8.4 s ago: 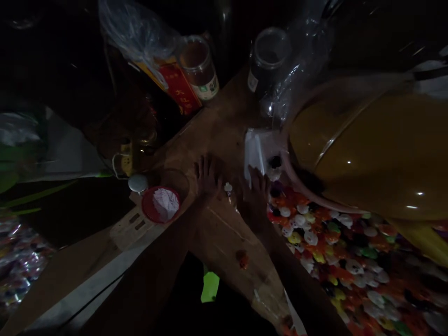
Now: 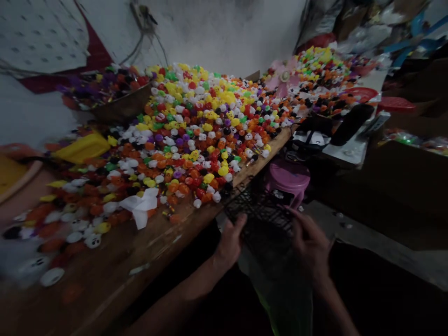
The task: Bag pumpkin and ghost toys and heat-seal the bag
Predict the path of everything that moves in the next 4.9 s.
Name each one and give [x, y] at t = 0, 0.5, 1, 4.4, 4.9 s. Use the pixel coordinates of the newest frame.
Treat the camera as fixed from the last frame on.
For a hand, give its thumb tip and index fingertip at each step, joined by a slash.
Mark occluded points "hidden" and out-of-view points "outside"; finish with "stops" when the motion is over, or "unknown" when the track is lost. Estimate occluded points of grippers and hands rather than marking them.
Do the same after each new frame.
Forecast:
black plastic grid tray: [260, 217] [215, 213] [201, 218] [147, 251] [149, 243]
right hand: [298, 223]/[292, 212] [240, 211]/[229, 227] [198, 227]/[203, 229] [263, 141]/[265, 141] [259, 155]/[260, 153]

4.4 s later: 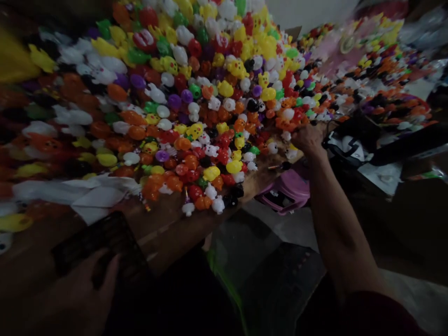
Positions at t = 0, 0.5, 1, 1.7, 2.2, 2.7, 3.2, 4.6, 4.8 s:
black plastic grid tray: [105, 257] [108, 252] [111, 247] [60, 279] stops
orange pumpkin toy: hidden hidden hidden [58, 258] [42, 244] [35, 247] outside [54, 240] [52, 239]
orange pumpkin toy: hidden [293, 142] [316, 120] [157, 231] [123, 227] [115, 231] [87, 295] [91, 292] [93, 296]
right hand: [295, 138]/[295, 138] [286, 158]/[285, 153] [291, 136]/[282, 136] [141, 261]/[152, 249] [118, 249]/[128, 249] [121, 247]/[124, 247] [104, 277]/[90, 272] [112, 272]/[101, 269] [118, 269]/[105, 268]

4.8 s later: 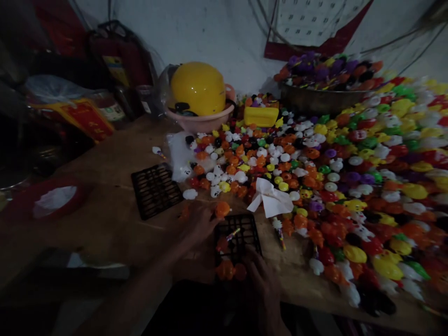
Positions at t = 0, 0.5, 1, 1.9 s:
orange pumpkin toy: [230, 271] [230, 267] [303, 249] [281, 236]
left hand: [221, 216]/[220, 216] [222, 217]/[221, 216] [224, 221]/[221, 218] [245, 153]/[242, 153]
right hand: [250, 269]/[242, 258] [251, 268]/[241, 256] [312, 264]/[302, 254] [285, 252]/[281, 247]

